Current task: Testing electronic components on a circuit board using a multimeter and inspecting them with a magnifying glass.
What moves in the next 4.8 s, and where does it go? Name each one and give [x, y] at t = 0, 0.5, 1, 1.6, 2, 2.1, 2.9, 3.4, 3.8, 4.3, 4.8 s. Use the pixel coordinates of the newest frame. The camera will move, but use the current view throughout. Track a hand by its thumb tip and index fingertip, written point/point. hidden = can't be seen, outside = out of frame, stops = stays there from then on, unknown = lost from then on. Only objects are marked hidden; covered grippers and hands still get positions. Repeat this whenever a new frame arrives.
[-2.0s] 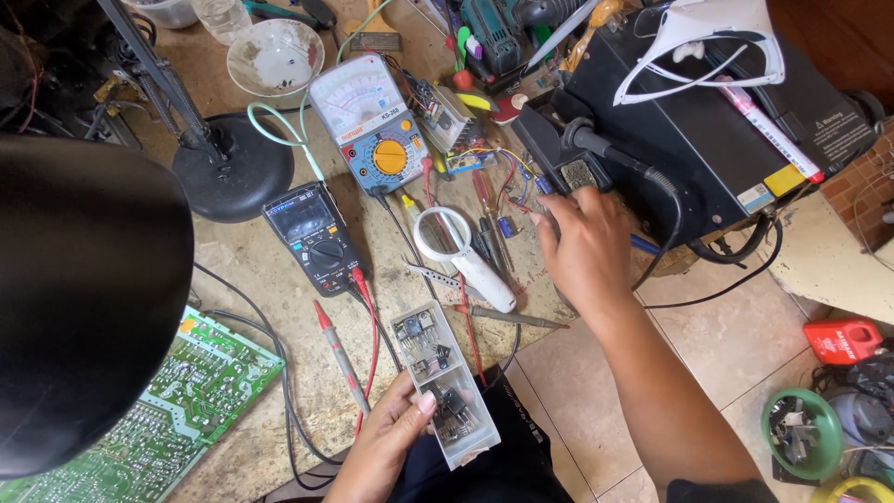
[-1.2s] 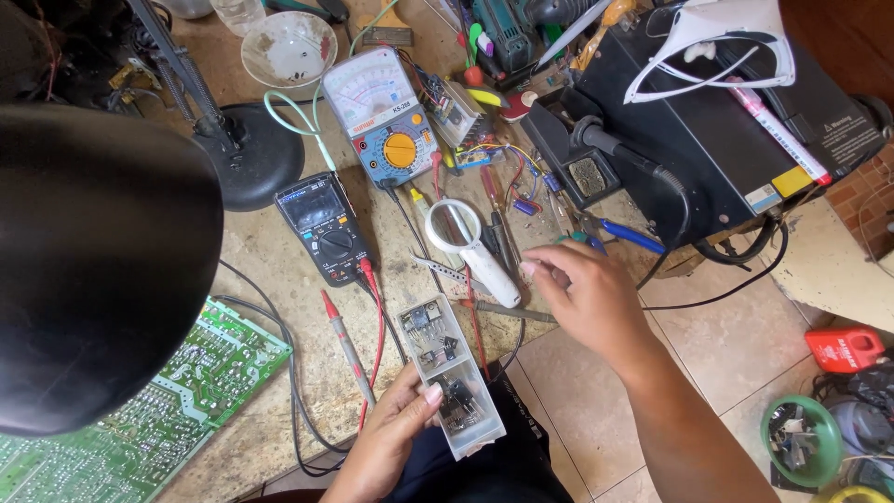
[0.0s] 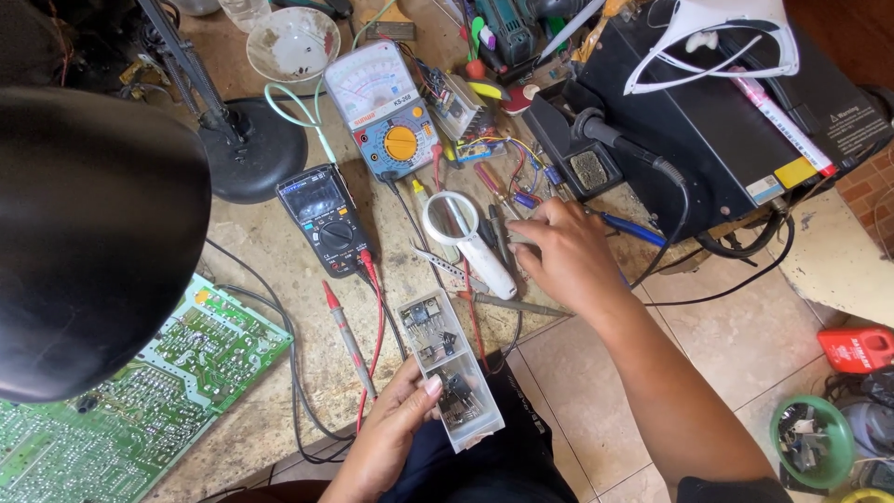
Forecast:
clear divided parts drawer with transistors: [450, 369] [453, 369] [456, 368] [455, 371] [451, 373] [452, 372] [449, 377] [452, 385] [453, 380] [457, 386] [466, 393]
left hand: [439, 385]/[450, 350] [442, 383]/[455, 348] [444, 382]/[459, 347] [445, 390]/[459, 346] [441, 397]/[457, 350] [441, 395]/[457, 349] [439, 402]/[453, 350] [440, 407]/[455, 362] [437, 396]/[458, 363] [441, 410]/[459, 364] [455, 420]/[470, 371]
right hand: [519, 250]/[510, 224] [539, 237]/[538, 231] [539, 238]/[542, 238] [466, 336]/[467, 323] [504, 346]/[499, 332] [504, 354]/[499, 342] [456, 361]/[443, 341] [444, 361]/[440, 355] [460, 385]/[446, 368] [483, 377]/[472, 360] [479, 384]/[463, 365]

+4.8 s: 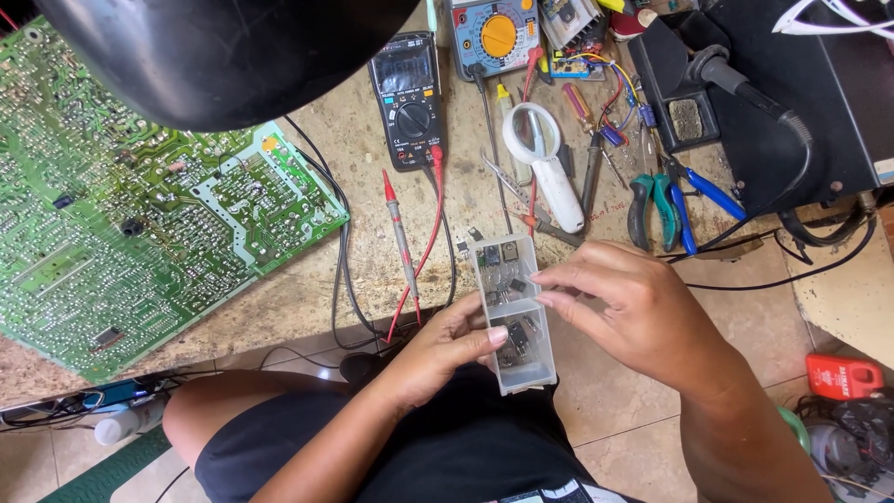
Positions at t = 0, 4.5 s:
left hand: [502, 335]/[518, 295] [306, 379]/[292, 367]
right hand: [546, 301]/[533, 279] [530, 246]/[549, 180]

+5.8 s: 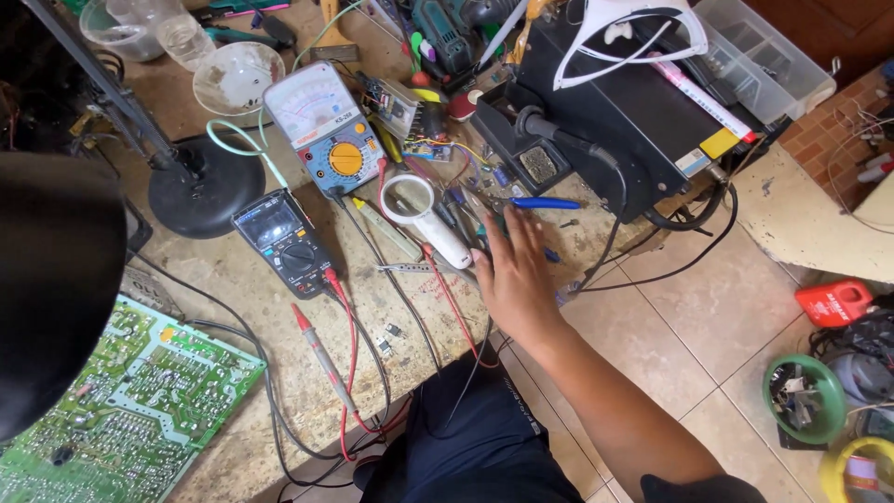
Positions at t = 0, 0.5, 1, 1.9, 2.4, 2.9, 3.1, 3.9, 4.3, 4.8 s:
right hand: [479, 254]/[483, 216] [568, 239]/[559, 226] [532, 194]/[523, 181] [407, 320]/[410, 309] [409, 340]/[411, 320] [571, 493]/[569, 458] outside/[595, 467] [665, 467]/[664, 420] [579, 349]/[582, 351] [544, 276]/[537, 277]

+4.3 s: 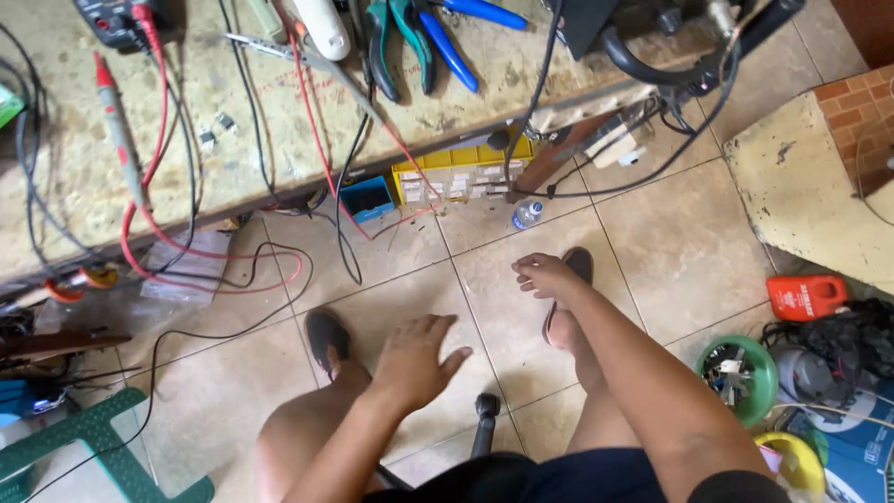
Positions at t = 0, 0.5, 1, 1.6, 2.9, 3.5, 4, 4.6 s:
clear parts drawer with small black components: hidden hidden hidden hidden [469, 268] [479, 260] [495, 265] [517, 213]
left hand: [470, 349]/[456, 316] [511, 349]/[493, 341] [520, 354]/[506, 342] [525, 351]/[512, 338] [435, 233]/[448, 242] [454, 233]/[476, 234] [490, 243]/[491, 222] [469, 260]/[458, 257]
right hand: [513, 264]/[516, 269] [506, 188]/[501, 191] [522, 210]/[512, 210] [527, 216]/[515, 223] [467, 311]/[467, 310] [476, 304]/[466, 309] [495, 307]/[481, 309] [525, 234]/[518, 249]

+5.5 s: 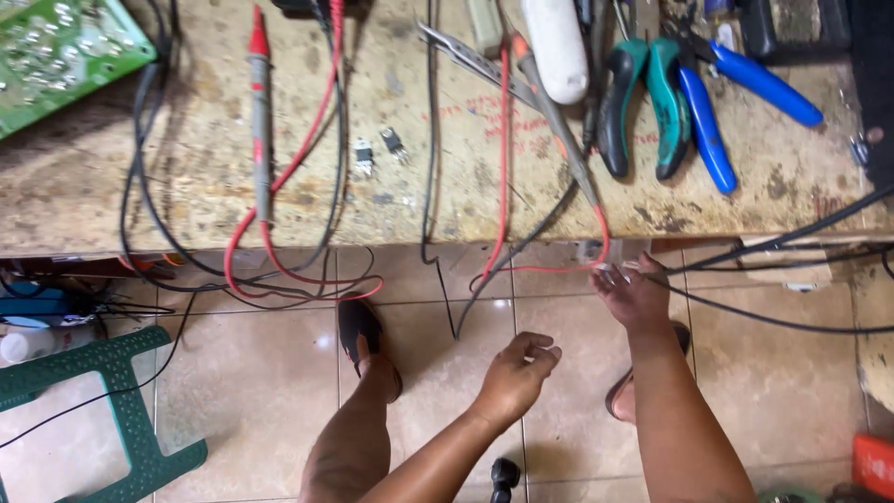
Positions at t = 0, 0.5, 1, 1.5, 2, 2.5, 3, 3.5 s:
left hand: [555, 351]/[553, 346] [533, 338]/[530, 336] [342, 474]/[331, 447] outside outside outside outside outside
right hand: [641, 256]/[623, 262] [557, 335]/[557, 324] [482, 487]/[475, 497] outside outside outside outside outside

